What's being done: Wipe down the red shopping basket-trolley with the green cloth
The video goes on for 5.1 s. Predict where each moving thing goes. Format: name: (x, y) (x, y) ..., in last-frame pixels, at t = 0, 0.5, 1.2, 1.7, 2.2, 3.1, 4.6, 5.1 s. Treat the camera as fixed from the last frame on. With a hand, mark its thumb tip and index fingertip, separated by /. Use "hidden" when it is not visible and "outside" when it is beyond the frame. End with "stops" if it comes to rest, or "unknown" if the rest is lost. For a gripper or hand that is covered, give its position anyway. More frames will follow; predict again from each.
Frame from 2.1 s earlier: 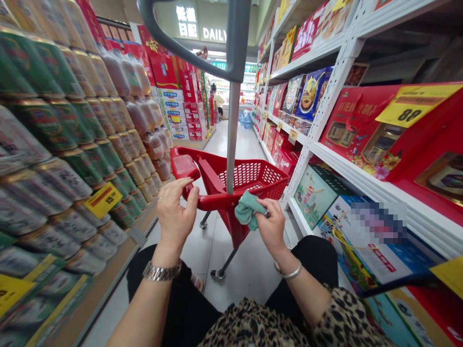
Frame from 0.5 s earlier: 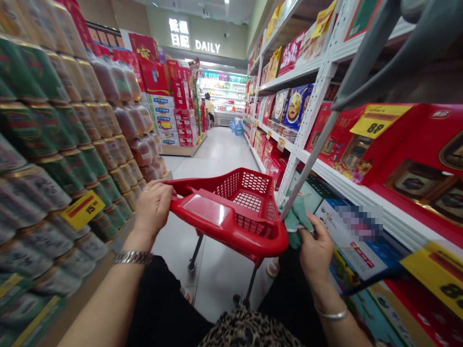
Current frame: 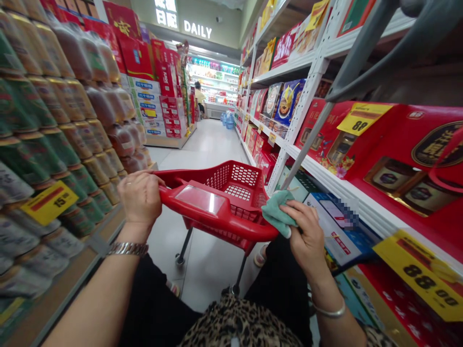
red shopping basket-trolley: (221, 202) (216, 195) (211, 191) (215, 192) (213, 193) (215, 184) (213, 193) (217, 185)
green cloth: (279, 211) (265, 197) (229, 196) (280, 191) (262, 191) (205, 198) (258, 184) (188, 197)
left hand: (155, 180)/(164, 190) (163, 183)/(169, 192) (161, 191)/(165, 196) (165, 188)/(166, 197) (161, 190)/(165, 197) (173, 192)/(177, 200) (189, 198)/(186, 195) (187, 210)/(185, 191)
right hand: (290, 218)/(276, 209) (278, 213)/(261, 198) (240, 209)/(222, 198) (283, 201)/(280, 191) (270, 208)/(255, 200) (204, 225)/(201, 208) (260, 191)/(263, 178) (200, 208)/(195, 191)

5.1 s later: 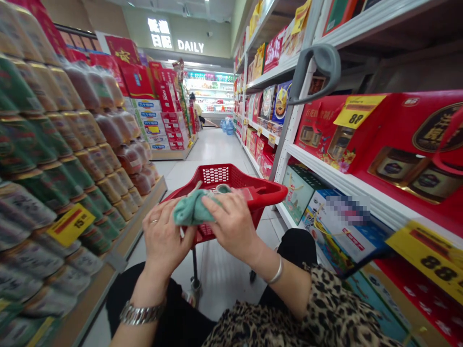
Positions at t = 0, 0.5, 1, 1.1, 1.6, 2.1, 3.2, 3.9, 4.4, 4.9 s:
green cloth: (194, 207) (233, 212) (284, 187) (282, 184) (248, 194) (198, 224) (267, 186) (220, 224) (235, 211) (196, 239)
left hand: (194, 219)/(191, 202) (197, 218)/(195, 204) (209, 215)/(206, 201) (217, 215)/(213, 200) (219, 222)/(199, 200) (199, 227)/(190, 208) (215, 224)/(213, 212) (216, 228)/(206, 211) (205, 220)/(197, 203) unknown
right hand: (206, 216)/(199, 200) (253, 213)/(240, 208) (286, 194)/(289, 183) (284, 192)/(287, 180) (254, 205)/(251, 189) (209, 232)/(198, 224) (270, 195)/(270, 180) (233, 232)/(222, 217) (245, 218)/(233, 206) (208, 245)/(194, 237)

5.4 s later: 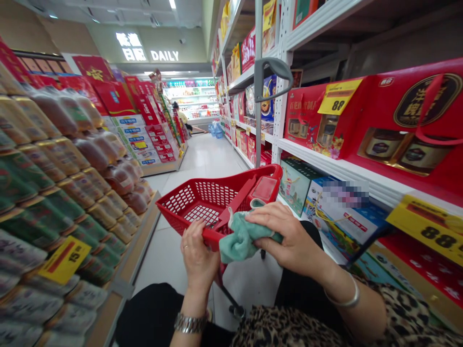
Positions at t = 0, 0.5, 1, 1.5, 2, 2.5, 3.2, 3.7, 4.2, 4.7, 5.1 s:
red shopping basket-trolley: (216, 206) (215, 203) (210, 204) (211, 212) (210, 217) (213, 213) (211, 214) (213, 212) (221, 204) (225, 203) (226, 207)
green cloth: (241, 238) (251, 205) (239, 208) (269, 192) (268, 189) (226, 217) (250, 203) (252, 195) (256, 187) (258, 185) (263, 185)
left hand: (215, 235)/(205, 223) (225, 232)/(210, 211) (232, 215)/(224, 202) (211, 218)/(202, 207) (208, 225)/(204, 226) (212, 229)/(209, 226) (214, 230)/(209, 223) (192, 229)/(185, 230) (211, 230)/(203, 235) (213, 233)/(206, 232) (204, 246)/(203, 250)
right hand: (253, 237)/(242, 222) (261, 207)/(254, 194) (249, 211)/(238, 203) (276, 194)/(268, 186) (275, 190)/(268, 184) (233, 215)/(226, 216) (258, 200)/(248, 195) (260, 193)/(250, 188) (260, 184)/(255, 184) (265, 183)/(256, 182) (269, 184)/(260, 183)

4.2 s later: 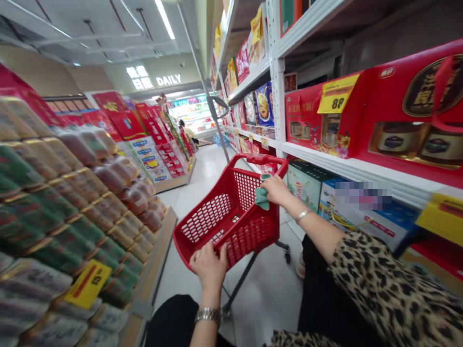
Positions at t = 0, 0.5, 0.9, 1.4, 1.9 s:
red shopping basket-trolley: (228, 217) (232, 215) (233, 219) (238, 224) (240, 225)
green cloth: (262, 196) (264, 193) (268, 193) (274, 198) (268, 210)
left hand: (220, 245)/(213, 251) (222, 249)/(215, 247) (214, 263)/(214, 267) (217, 268)/(216, 270) (215, 268)/(216, 271)
right hand: (265, 193)/(260, 193) (270, 191)/(262, 190) (274, 191)/(265, 191) (280, 195)/(270, 193) (274, 209)/(263, 206)

